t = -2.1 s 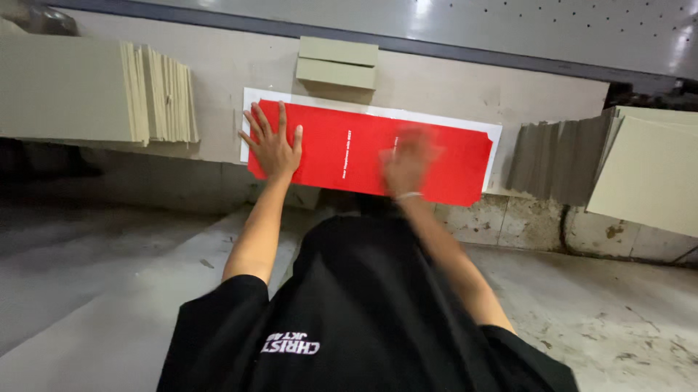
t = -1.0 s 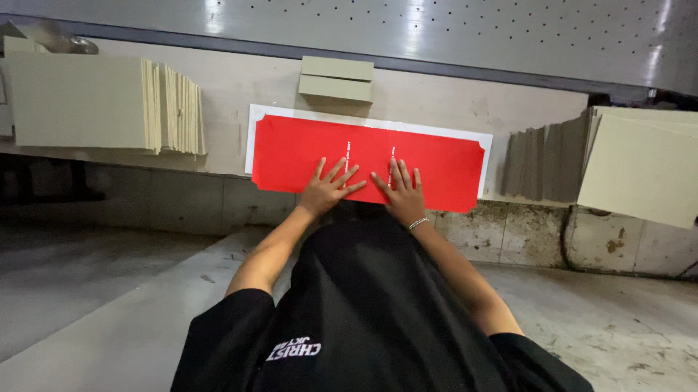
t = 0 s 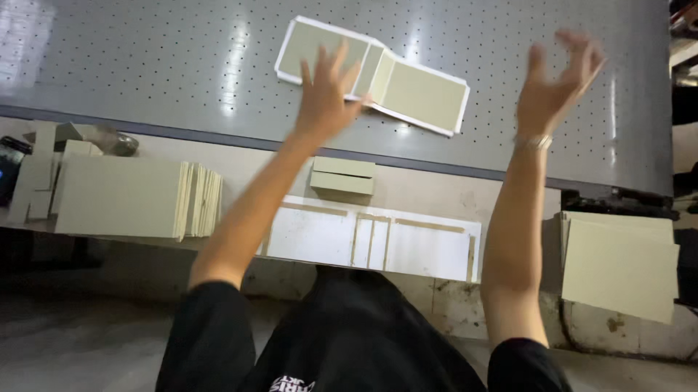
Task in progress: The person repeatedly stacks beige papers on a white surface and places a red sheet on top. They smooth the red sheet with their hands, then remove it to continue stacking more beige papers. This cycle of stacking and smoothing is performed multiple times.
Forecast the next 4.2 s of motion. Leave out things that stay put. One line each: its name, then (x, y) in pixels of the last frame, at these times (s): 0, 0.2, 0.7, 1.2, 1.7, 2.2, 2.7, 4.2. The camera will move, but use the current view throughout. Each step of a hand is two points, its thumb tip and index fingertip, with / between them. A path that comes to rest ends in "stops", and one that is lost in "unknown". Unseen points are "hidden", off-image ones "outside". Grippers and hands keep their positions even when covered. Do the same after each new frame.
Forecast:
large beige cardboard panel: (619, 269) (619, 269) (619, 269) (618, 275) (510, 254) (427, 266) (426, 256) (421, 259)
large beige cardboard panel: (118, 196) (118, 196) (118, 196) (118, 196) (118, 196) (118, 196) (118, 196) (301, 258)
left hand: (366, 101)/(356, 70) (348, 188)/(346, 175) (356, 260)/(351, 258) (368, 245)/(366, 245) (365, 255)/(362, 254) (328, 251)/(328, 251) (214, 242)/(217, 224) (314, 282)/(323, 273)
right hand: (532, 57)/(549, 47) (455, 182)/(454, 182) (451, 272)/(455, 266) (622, 318)/(623, 284) (516, 286)/(493, 275) (422, 288)/(410, 276) (428, 283)/(410, 269) (407, 282)/(425, 255)

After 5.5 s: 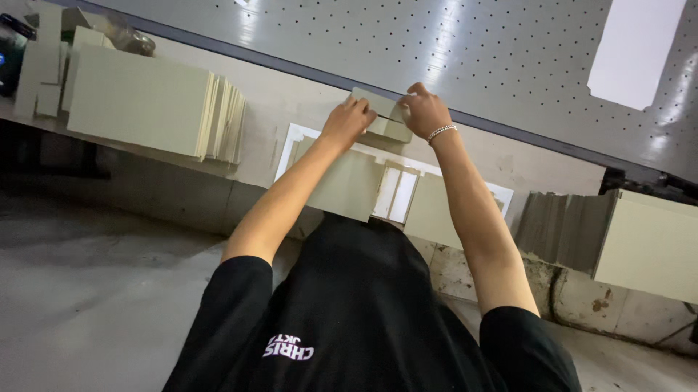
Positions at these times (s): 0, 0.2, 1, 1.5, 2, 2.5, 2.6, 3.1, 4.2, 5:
red cover sheet with white back: (637, 49) (637, 49) (637, 49) (637, 49) (637, 49) (637, 49) (637, 49) (637, 49) (637, 49) outside
narrow beige cardboard strip: (382, 124) (380, 125) (389, 186) (388, 191) (385, 196) (384, 195) (384, 194) (384, 200) stops
narrow beige cardboard strip: (382, 102) (380, 103) (416, 189) (404, 195) (403, 199) (401, 198) (402, 198) (401, 205) stops
left hand: (362, 130)/(369, 119) (360, 131)/(367, 116) (383, 210)/(394, 187) (393, 212)/(392, 187) (391, 206)/(394, 182) (392, 205)/(397, 178) (392, 206)/(397, 178) (357, 185)/(349, 163) (346, 199)/(321, 161) (345, 200)/(318, 162)
right hand: (402, 116)/(401, 107) (397, 124)/(401, 109) (414, 217)/(429, 196) (395, 221)/(406, 202) (398, 203)/(410, 185) (394, 205)/(409, 175) (395, 205)/(409, 175) (424, 207)/(439, 193) (419, 118)/(443, 89) (409, 8)/outside

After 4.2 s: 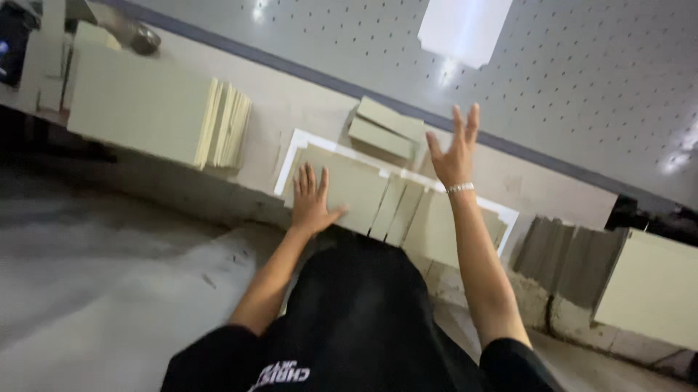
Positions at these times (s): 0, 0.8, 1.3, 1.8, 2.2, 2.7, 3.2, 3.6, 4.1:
red cover sheet with white back: (464, 27) outside (429, 28) (531, 92) (410, 222) (406, 230) (407, 226) stops
left hand: (348, 209)/(325, 169) (347, 211)/(322, 169) (332, 191)/(326, 165) (323, 120)/(318, 110) (283, 177)/(283, 162) (302, 193)/(311, 169) (301, 187)/(317, 167) (298, 187)/(314, 166) (301, 181)/(314, 160)
right hand: (429, 133)/(456, 106) (427, 17)/outside (493, 22)/(484, 0) outside (520, 246)/(526, 240) (492, 243)/(502, 232) stops

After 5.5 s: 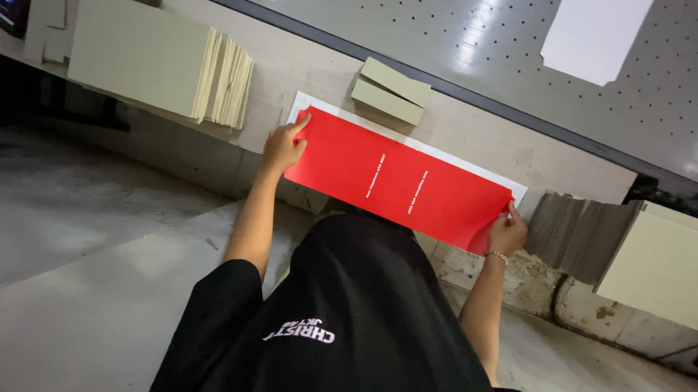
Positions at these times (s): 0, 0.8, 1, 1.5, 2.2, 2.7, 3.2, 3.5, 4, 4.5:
left hand: (303, 144)/(312, 118) (358, 150)/(343, 121) (356, 153)/(340, 123) (356, 153)/(339, 124) (339, 138)/(326, 110) (348, 139)/(339, 112) (344, 141)/(338, 113) (337, 139)/(336, 112) (375, 199)/(385, 171) (381, 206)/(399, 205)
right hand: (504, 215)/(511, 201) (501, 213)/(512, 203) (500, 213)/(510, 204) (500, 213)/(509, 204) (392, 171)/(396, 165) (477, 190)/(503, 175) (472, 191)/(498, 176) (335, 167)/(341, 142) (436, 214)/(458, 194) (414, 215)/(405, 198)

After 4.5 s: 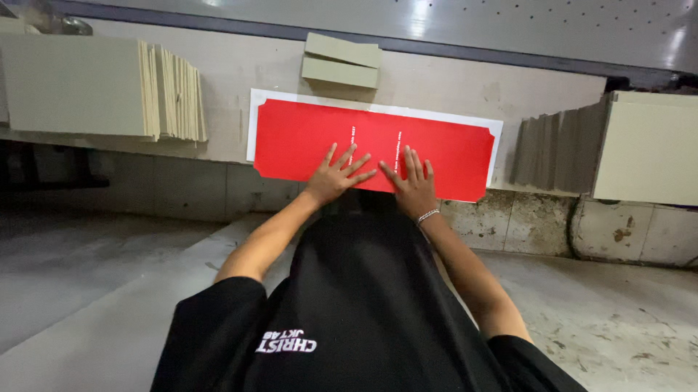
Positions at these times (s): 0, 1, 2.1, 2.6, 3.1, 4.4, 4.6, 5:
red cover sheet with white back: (373, 150) outside stops
large beige cardboard panel: (651, 152) (651, 152) (663, 144) (659, 150) (687, 154) (441, 155) stops
large beige cardboard panel: (74, 86) (74, 86) (74, 86) (74, 86) (74, 86) (74, 86) (82, 88) (126, 83)
left hand: (359, 178)/(376, 172) outside (347, 157)/(344, 140) (351, 162)/(351, 145) (342, 158)/(340, 145) (91, 150)/(71, 93) (98, 141)/(76, 107) (122, 102)/(130, 104)
right hand: (394, 178)/(379, 162) outside (654, 216)/(671, 155) (658, 191)/(656, 181) (661, 179)/(675, 164) (430, 185)/(413, 175) stops

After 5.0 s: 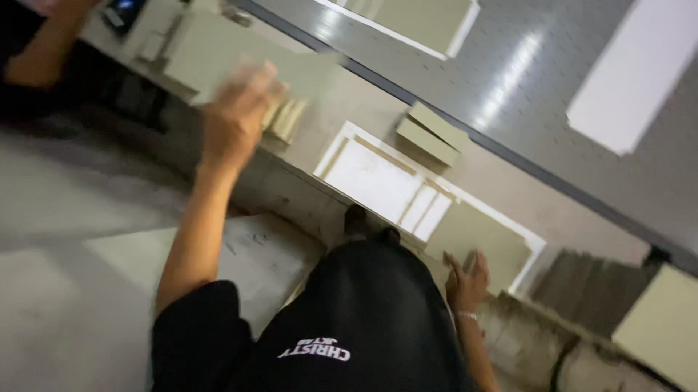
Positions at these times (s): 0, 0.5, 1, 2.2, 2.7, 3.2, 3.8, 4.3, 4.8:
large beige cardboard panel: (273, 82) (366, 184) (371, 182) stops
narrow beige cardboard strip: hidden (428, 139) (428, 139) (427, 178) (426, 206) (425, 207) stops
narrow beige cardboard strip: hidden (440, 122) (440, 122) (473, 204) (441, 217) stops
left hand: (271, 98)/(277, 102) (363, 215)/(376, 210) (366, 215)/(380, 208) (405, 202)/(412, 173) (415, 237)/(421, 212) (415, 228)/(421, 209) (415, 228)/(431, 202) (417, 228)/(434, 199) (374, 226)/(407, 200)
right hand: (457, 269)/(449, 254) (451, 264)/(465, 252) (453, 233)/(464, 219) (454, 226)/(478, 211) (422, 236)/(439, 223) (425, 232)/(438, 219) (426, 223)/(446, 198) (422, 226)/(445, 200) (455, 229)/(484, 218)

